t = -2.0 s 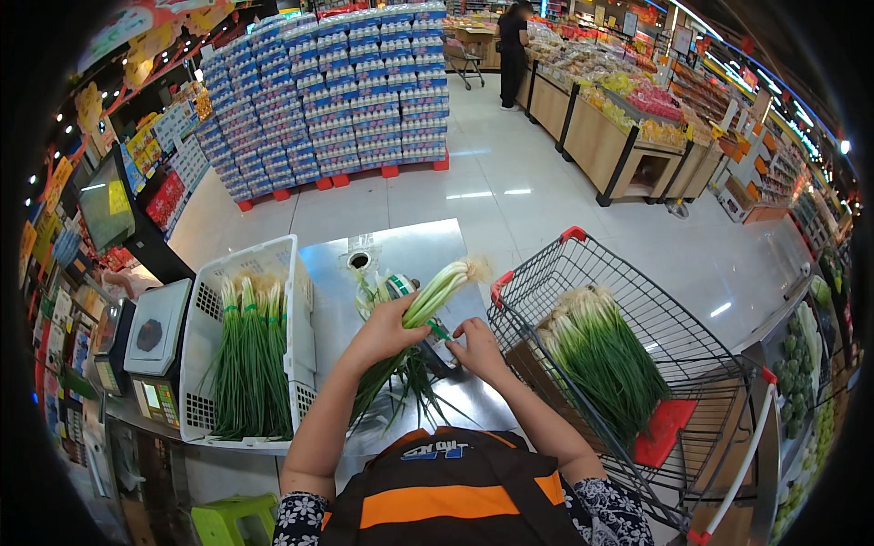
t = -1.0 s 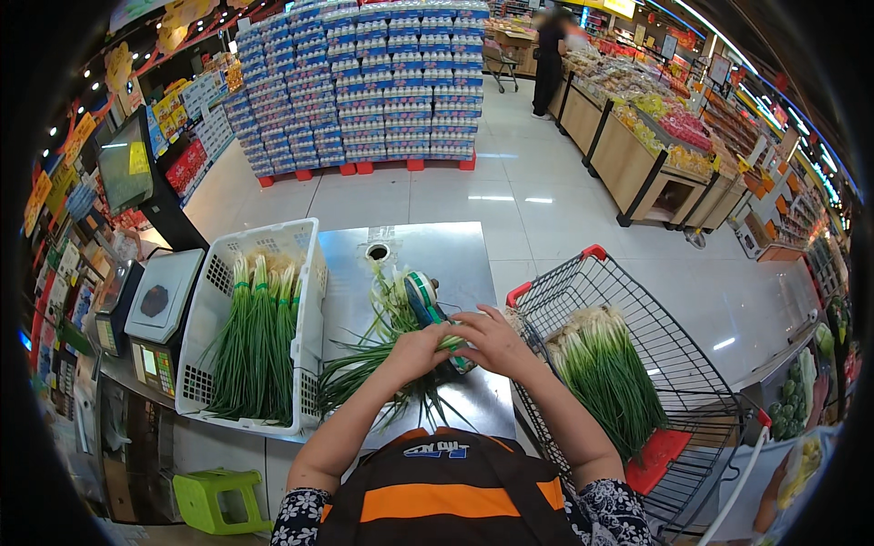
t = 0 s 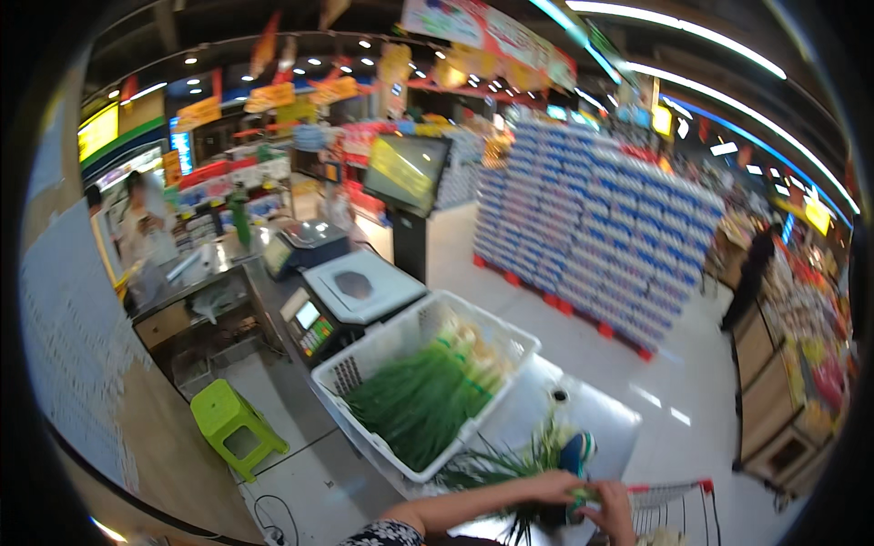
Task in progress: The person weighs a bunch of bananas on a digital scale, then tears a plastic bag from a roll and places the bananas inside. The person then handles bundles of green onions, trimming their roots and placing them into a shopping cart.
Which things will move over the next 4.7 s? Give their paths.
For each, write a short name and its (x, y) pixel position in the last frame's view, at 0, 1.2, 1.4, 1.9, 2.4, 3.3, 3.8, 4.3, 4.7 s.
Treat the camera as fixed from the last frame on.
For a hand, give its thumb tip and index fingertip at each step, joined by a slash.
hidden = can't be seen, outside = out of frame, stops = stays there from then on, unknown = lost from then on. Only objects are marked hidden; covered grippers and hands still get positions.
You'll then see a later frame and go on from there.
bunch of green onions: (549, 487) (549, 487) (545, 496) (529, 544) (520, 541) (520, 533) (513, 531) outside (458, 394)
left hand: (572, 502)/(587, 486) (567, 502)/(576, 481) (568, 510)/(580, 475) outside (549, 530)/(539, 532) (551, 527)/(541, 540) (537, 522)/(531, 516) outside (198, 466)/(187, 426)
right hand: (578, 513)/(592, 490) (575, 505)/(580, 487) (573, 513)/(577, 495) outside outside/(572, 539) (568, 534)/(580, 515) (552, 533)/(565, 534) outside/(565, 545) (523, 353)/(506, 329)

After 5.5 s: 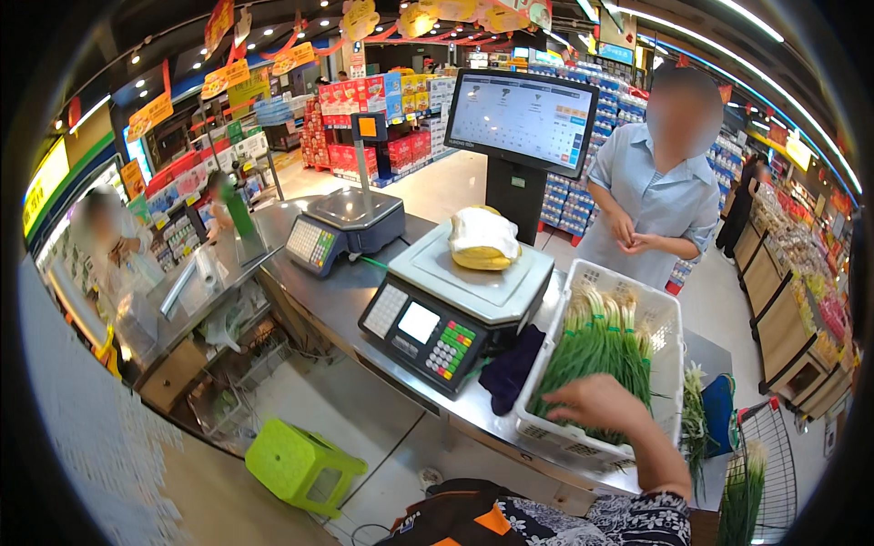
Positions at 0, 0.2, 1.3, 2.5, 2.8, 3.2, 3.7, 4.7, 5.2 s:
wrapped bunch of bananas: (483, 239) (483, 239) (489, 278) (344, 198) stops
left hand: (360, 530)/(346, 516) (327, 496)/(316, 483) (440, 254)/(452, 268) (327, 205)/(333, 191) (287, 233)/(291, 229) (274, 255)/(277, 251) stops
right hand: (553, 414)/(556, 396) (513, 295)/(515, 277) (508, 291)/(536, 288) (355, 229)/(361, 224) (340, 271)/(358, 269) (331, 267)/(355, 260) (329, 265)/(355, 261) (335, 271)/(359, 266) (359, 294)/(374, 289)

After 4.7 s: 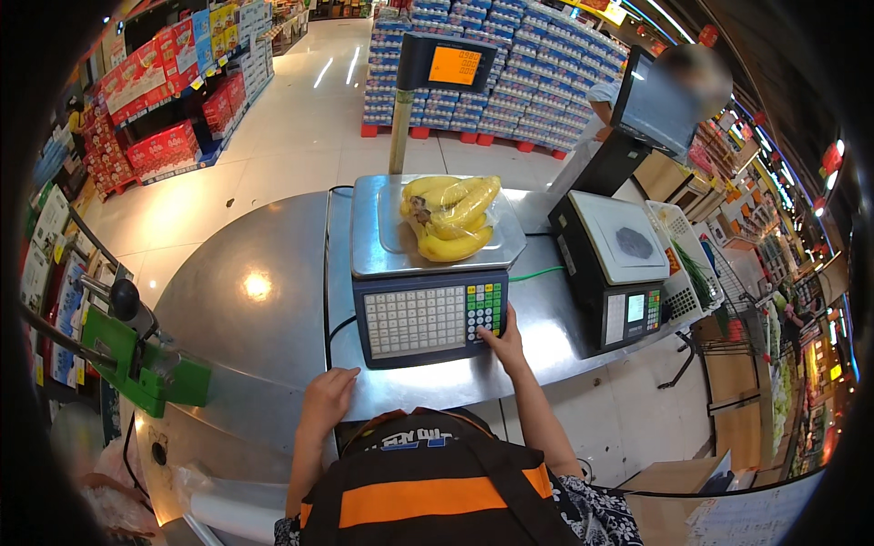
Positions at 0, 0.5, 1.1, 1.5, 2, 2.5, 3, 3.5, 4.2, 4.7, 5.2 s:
white price label: hidden hidden hidden (516, 274) (527, 262) (416, 358) (313, 422) (237, 421) (272, 476) (231, 441) (286, 348)
white roll of plastic bags: (232, 517) (232, 517) (232, 517) (232, 517) (232, 517) (242, 511) (248, 519) (239, 516) (244, 509) (255, 524) (247, 531)
translucent plastic bag: hidden hidden hidden hidden hidden hidden hidden hidden hidden (216, 472) (253, 457)
crumpled clear plastic sheet: hidden hidden hidden hidden (288, 539) (288, 539) (237, 535) outside outside stops
left hand: (353, 382)/(356, 373) (356, 392)/(353, 377) (363, 432)/(335, 405) (376, 441)/(347, 421) (329, 463)/(321, 467) (251, 508)/(247, 513) (251, 544)/(241, 545) outside (278, 516)/(268, 523) (273, 514)/(257, 530) (289, 508)/(251, 526)
right hand: (480, 330)/(504, 301) (513, 329)/(522, 312) (526, 307)/(528, 282) (511, 272)/(513, 267) (530, 260)/(525, 250) (414, 342)/(406, 341) (289, 417)/(297, 431) (221, 412)/(224, 426) (256, 489)/(261, 483) (210, 455)/(211, 452) (254, 350)/(257, 343)

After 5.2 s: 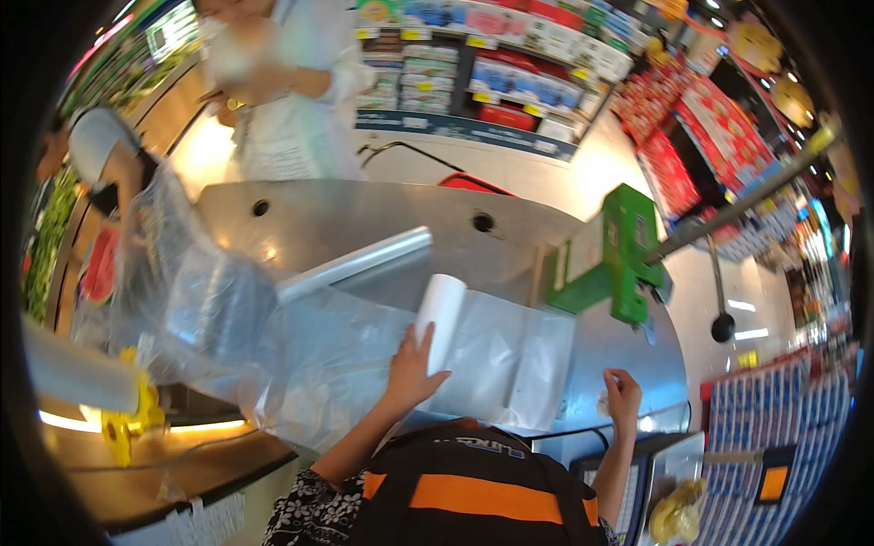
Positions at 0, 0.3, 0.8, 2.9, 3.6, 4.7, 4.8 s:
white price label: (605, 404) (601, 390) (594, 369) (696, 503) (641, 476) (529, 407) (527, 406)
translucent plastic bag: (512, 358) (508, 367) (514, 368) (663, 489) (545, 373) stops
left hand: (447, 373)/(429, 324) (464, 321)/(456, 278) (458, 310)/(460, 278) (612, 464)/(625, 451) (512, 361)/(513, 361) (492, 378)/(493, 378) (494, 377)/(495, 377)
right hand: (606, 375)/(608, 374) (561, 338)/(580, 331) (595, 345)/(591, 351) (712, 471)/(708, 470) (650, 470)/(649, 462) (536, 410)/(545, 413) (533, 411)/(544, 414)

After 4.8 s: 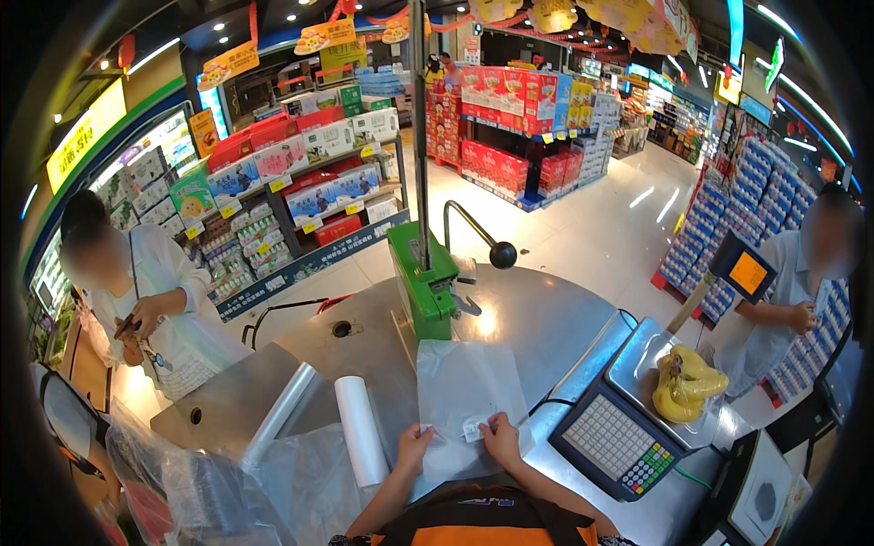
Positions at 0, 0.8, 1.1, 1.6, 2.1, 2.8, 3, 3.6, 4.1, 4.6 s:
wrapped bunch of bananas: (686, 384) (686, 384) (686, 384) (686, 384) (686, 384) (686, 384) (681, 384) (678, 387) (685, 401) (664, 421)
white price label: (475, 429) (449, 415) (433, 407) hidden hidden hidden hidden hidden hidden hidden
translucent plastic bag: (470, 400) (470, 432) (459, 409) (521, 439) (598, 385) (523, 415) (517, 424) (517, 418) (533, 376) (535, 408)
left hand: (433, 429)/(435, 428) (391, 412)/(404, 410) (407, 338)/(410, 319) (508, 435)/(506, 426) (522, 403)/(526, 379) (481, 402)/(488, 392) (489, 406)/(491, 389) (490, 420)/(478, 404) (503, 374)/(490, 355) (523, 403)/(517, 396)
right hand: (483, 428)/(495, 423) (515, 372)/(499, 364) (561, 369)/(563, 366) (555, 434)/(566, 442) (649, 388)/(655, 375) (723, 380)/(739, 366) (711, 388)/(733, 363) (695, 375)/(689, 370) (705, 408)/(715, 389) (690, 431)/(688, 410)

